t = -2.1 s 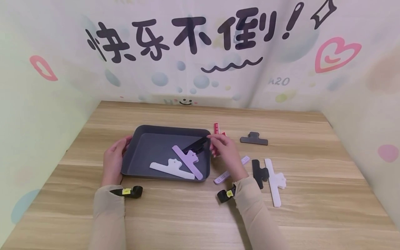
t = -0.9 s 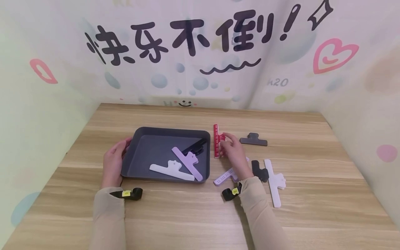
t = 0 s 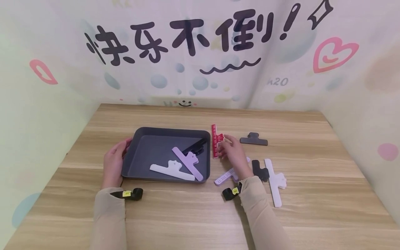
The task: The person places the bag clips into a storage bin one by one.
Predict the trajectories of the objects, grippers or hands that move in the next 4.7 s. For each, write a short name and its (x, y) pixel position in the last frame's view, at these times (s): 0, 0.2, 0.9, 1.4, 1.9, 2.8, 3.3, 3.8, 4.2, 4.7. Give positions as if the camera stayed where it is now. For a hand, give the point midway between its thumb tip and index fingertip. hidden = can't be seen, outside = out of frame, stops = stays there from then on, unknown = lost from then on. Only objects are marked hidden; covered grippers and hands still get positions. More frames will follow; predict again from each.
red and white bag clip: (216, 141) (216, 141) (213, 142) (212, 146) (213, 147) (212, 148) (214, 147) (217, 145) (217, 143) (213, 140)
right hand: (222, 137) (223, 137) (221, 140) (218, 144) (218, 142) (215, 142) (216, 143) (221, 140) (222, 138) (219, 136)

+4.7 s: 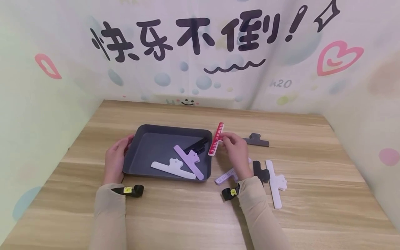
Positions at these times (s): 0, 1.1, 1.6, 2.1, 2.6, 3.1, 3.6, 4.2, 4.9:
red and white bag clip: (217, 139) (189, 142) (189, 144) (190, 144) (189, 147) (187, 149) (184, 150) stops
right hand: (221, 136) (191, 145) (191, 147) (189, 149) (188, 150) (187, 152) (186, 151) (185, 156) (186, 155)

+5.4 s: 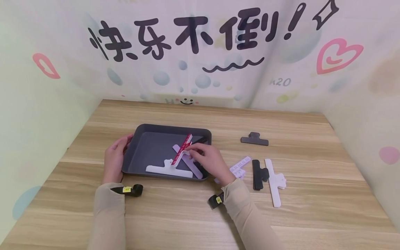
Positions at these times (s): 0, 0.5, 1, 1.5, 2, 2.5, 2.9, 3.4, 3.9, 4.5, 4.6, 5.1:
small dark gray bag clip: (254, 140) (254, 140) (254, 140) (254, 140) (254, 140) (254, 140) (254, 140) (253, 139) (252, 140) (248, 145) stops
right hand: (187, 152) (191, 148) (197, 144) (213, 137) (231, 133) (240, 132) (248, 132) (254, 132) (252, 133) (249, 138) stops

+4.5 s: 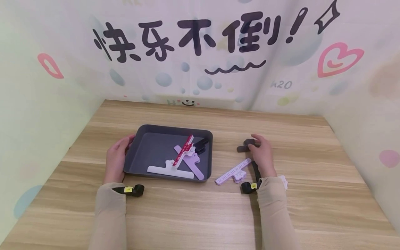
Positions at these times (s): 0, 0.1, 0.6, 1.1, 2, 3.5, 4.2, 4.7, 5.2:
small dark gray bag clip: (249, 147) (248, 147) (247, 147) (243, 148) (238, 148) (238, 142) (228, 138) (221, 138) (210, 139)
right hand: (250, 139) (249, 139) (247, 140) (244, 141) (241, 143) (242, 137) (232, 135) (224, 134) (214, 136)

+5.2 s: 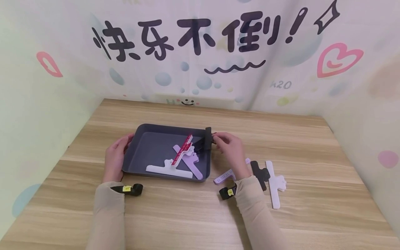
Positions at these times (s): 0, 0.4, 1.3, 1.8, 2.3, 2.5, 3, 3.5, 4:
small dark gray bag clip: (209, 138) (198, 143) (183, 142) (179, 145) (178, 146) (178, 146) (179, 150) stops
right hand: (213, 136) (203, 138) (188, 137) (183, 142) (182, 144) (182, 144) (180, 146) stops

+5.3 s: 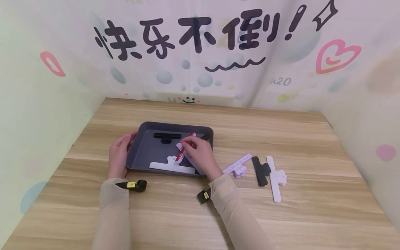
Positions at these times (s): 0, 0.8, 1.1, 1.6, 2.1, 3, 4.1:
lavender bag clip with lettering: (236, 167) (236, 167) (236, 167) (236, 167) (232, 166) (227, 154) (226, 148)
left hand: (132, 133) (134, 131) (132, 132) (134, 136) (131, 141) stops
right hand: (181, 144) (204, 137) (227, 142) (241, 164) (235, 166) (232, 151) (231, 145)

